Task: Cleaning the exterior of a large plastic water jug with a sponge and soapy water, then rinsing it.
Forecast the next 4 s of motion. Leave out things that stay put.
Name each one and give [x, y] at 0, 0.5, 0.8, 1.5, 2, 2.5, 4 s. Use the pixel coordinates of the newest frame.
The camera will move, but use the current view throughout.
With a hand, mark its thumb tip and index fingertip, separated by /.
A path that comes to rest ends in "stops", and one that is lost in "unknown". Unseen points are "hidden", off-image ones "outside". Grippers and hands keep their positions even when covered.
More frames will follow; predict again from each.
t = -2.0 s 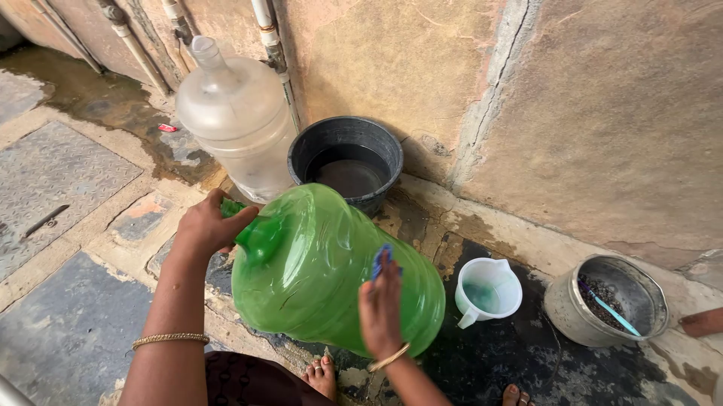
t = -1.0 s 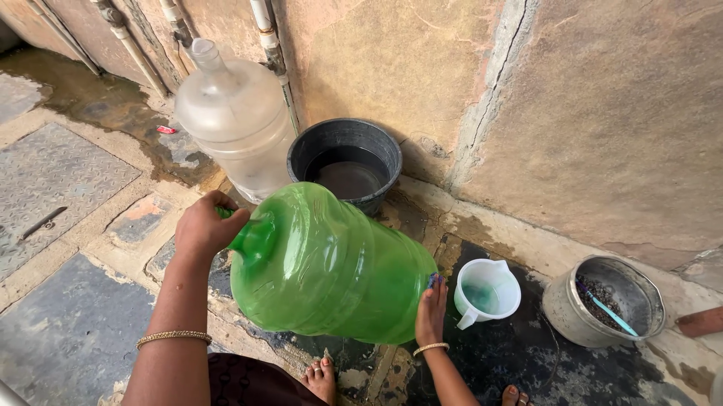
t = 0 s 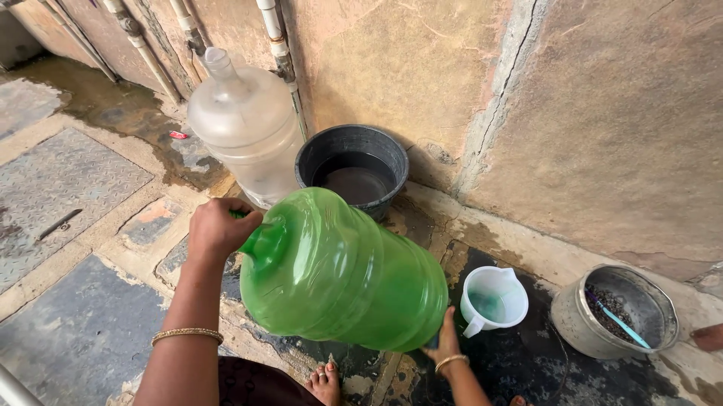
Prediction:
large green plastic water jug: [339, 273] [341, 269] [342, 272] [345, 283] [343, 281] [332, 285] [354, 276]
blue scrubbing sponge: [434, 339] [417, 261] [409, 272] [424, 270] [395, 249] [378, 230] hidden
left hand: [259, 216]/[252, 212] [268, 227]/[253, 217] [266, 229]/[250, 223] [271, 224]/[264, 217] [281, 223]/[274, 215] [287, 222]/[283, 214] [302, 213]/[298, 208]
right hand: [457, 296]/[431, 296] [421, 276]/[419, 264] [397, 301]/[412, 264] [419, 296]/[431, 267] [390, 289]/[402, 246] [371, 260]/[380, 226] [242, 313]/[258, 268]

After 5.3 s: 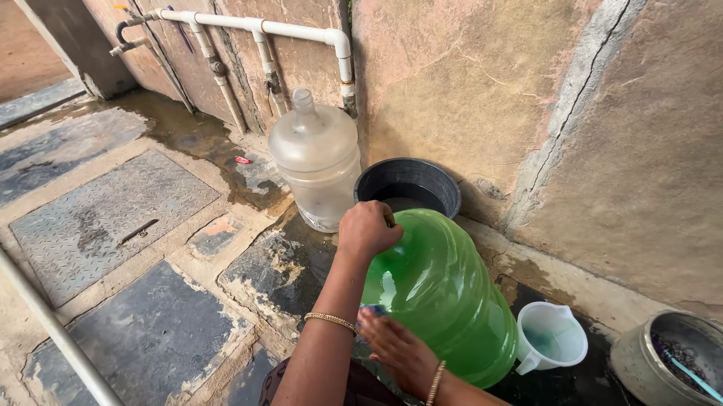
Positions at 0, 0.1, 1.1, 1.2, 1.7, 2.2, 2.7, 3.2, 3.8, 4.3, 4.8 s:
large green plastic water jug: [438, 295] [437, 293] [432, 292] [424, 293] [425, 298] [423, 307] [422, 302] [423, 298] [423, 297] [420, 293] [427, 292]
blue scrubbing sponge: [374, 314] [385, 315] [421, 317] [461, 256] [448, 311] [458, 299] [465, 307] [458, 299] [450, 289] [466, 256] [467, 260]
left hand: [393, 229]/[389, 225] [392, 230]/[388, 225] [379, 232]/[374, 226] [378, 233]/[371, 229] [361, 235]/[352, 232] [364, 243]/[358, 236] [363, 239]/[353, 235] [361, 236]/[351, 233] [370, 235]/[348, 225] [374, 225]/[358, 217] [382, 225]/[372, 219]
right hand: [372, 358]/[364, 324] [380, 356]/[373, 316] [405, 344]/[406, 310] [445, 301]/[450, 258] [444, 343]/[456, 298] [462, 325]/[473, 283] [466, 331]/[482, 298] [521, 347]/[505, 353] [462, 318]/[460, 283] [476, 278]/[468, 259] [446, 301]/[464, 261]

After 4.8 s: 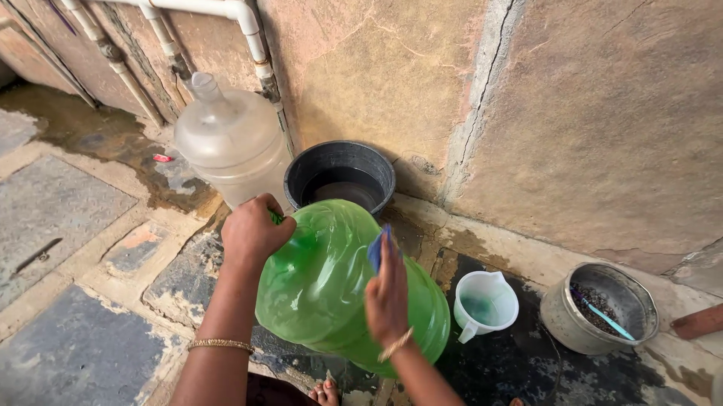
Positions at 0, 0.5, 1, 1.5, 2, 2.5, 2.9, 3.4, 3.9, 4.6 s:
large green plastic water jug: [347, 288] [350, 280] [350, 282] [350, 284] [345, 287] [336, 293] [336, 281] [318, 314] [313, 309] [329, 297]
blue scrubbing sponge: [380, 249] [349, 239] [362, 235] [386, 269] [386, 295] [392, 276] [415, 335] [418, 326] [421, 311] [426, 287]
left hand: [288, 224]/[276, 218] [290, 221]/[278, 215] [288, 221]/[276, 216] [282, 221]/[272, 217] [278, 224]/[272, 219] [269, 230]/[264, 223] [255, 224]/[246, 221] [263, 223]/[257, 221] [237, 224]/[226, 221] [264, 236]/[234, 227]
right hand: [361, 298]/[378, 250] [325, 291]/[334, 244] [342, 293]/[350, 246] [367, 324]/[385, 275] [362, 350]/[387, 297] [384, 313]/[403, 277] [412, 328]/[437, 316] [427, 327]/[424, 323] unknown

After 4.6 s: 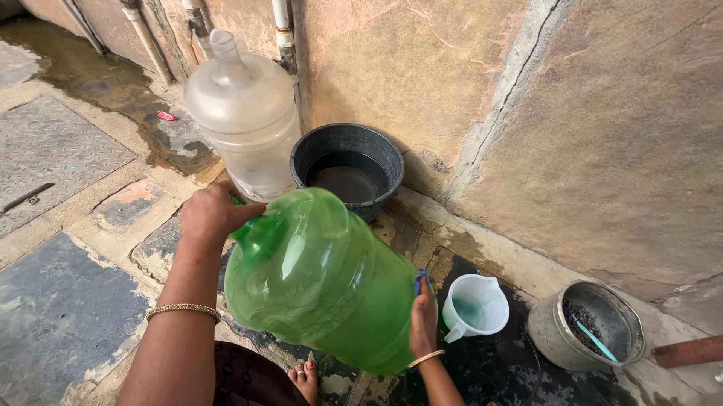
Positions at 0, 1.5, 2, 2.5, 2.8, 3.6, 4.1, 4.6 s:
large green plastic water jug: [325, 282] [348, 272] [345, 277] [342, 285] [337, 293] [347, 282] [345, 280] [347, 270]
blue scrubbing sponge: [421, 282] [345, 321] [342, 308] [304, 301] [342, 199] [329, 316] [344, 312] [358, 303]
left hand: [266, 214]/[236, 201] [283, 208]/[267, 198] [291, 208]/[277, 198] [296, 213]/[284, 199] [310, 206]/[288, 200] [292, 191]/[286, 196] [289, 194]/[285, 195] [284, 191]/[279, 193]
right hand: [418, 301]/[420, 281] [322, 351]/[348, 305] [313, 341]/[339, 291] [282, 331]/[301, 274] [315, 225]/[321, 203] [341, 322]/[344, 304] [345, 322]/[344, 312] [361, 314]/[368, 304]

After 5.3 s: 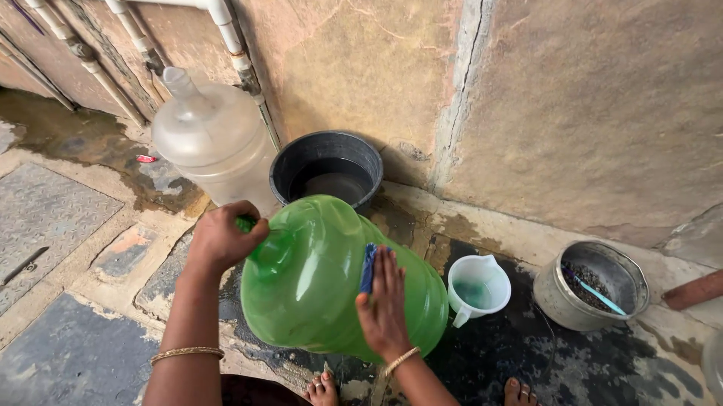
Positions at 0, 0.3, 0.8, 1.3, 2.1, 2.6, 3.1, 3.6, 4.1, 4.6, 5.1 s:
large green plastic water jug: [339, 282] [326, 273] [326, 273] [328, 280] [339, 264] [334, 266] [329, 275] [327, 270] [347, 269] [354, 267] [345, 270]
blue scrubbing sponge: [371, 268] [385, 313] [440, 305] [403, 271] [391, 285] [346, 220] [327, 206] [319, 275] [299, 286] [323, 288] [347, 248]
left hand: [265, 223]/[254, 221] [238, 227]/[228, 223] [237, 229]/[226, 230] [246, 231]/[215, 228] [256, 218]/[238, 217] [288, 206]/[278, 201] [294, 216]/[289, 212] [302, 218]/[295, 211] [313, 215]/[307, 208] [315, 217]/[309, 208] [312, 221]/[306, 212]
right hand: [369, 297]/[385, 253] [371, 332]/[400, 298] [424, 301]/[438, 291] [400, 285]/[412, 264] [378, 310]/[400, 271] [349, 260]/[343, 217] [312, 241]/[316, 214] [297, 321]/[295, 284] [307, 315]/[288, 292] [324, 311]/[310, 278] [340, 278]/[334, 241]

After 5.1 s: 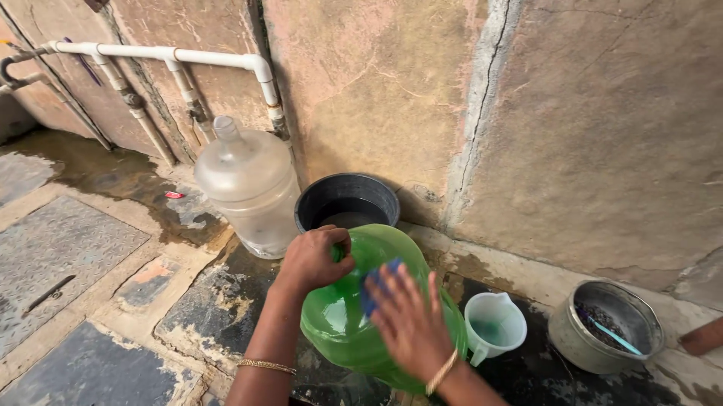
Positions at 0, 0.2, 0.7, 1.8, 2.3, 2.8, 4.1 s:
large green plastic water jug: [380, 307] [384, 310] [385, 311] [376, 307] [379, 308] [373, 315] [355, 301]
blue scrubbing sponge: [382, 285] [403, 244] [373, 229] [420, 276] [429, 295] [439, 305] [458, 333]
left hand: [350, 259]/[344, 250] [352, 259]/[348, 248] [351, 250]/[341, 243] [330, 255]/[322, 248] [327, 249]/[320, 244] [321, 257]/[319, 250] [296, 253]/[278, 248]
right hand: [375, 315]/[370, 279] [406, 265]/[405, 243] [372, 245]/[370, 229] [421, 291]/[426, 287] [429, 327]/[437, 299] [439, 329]/[448, 304] [444, 341]/[456, 325]

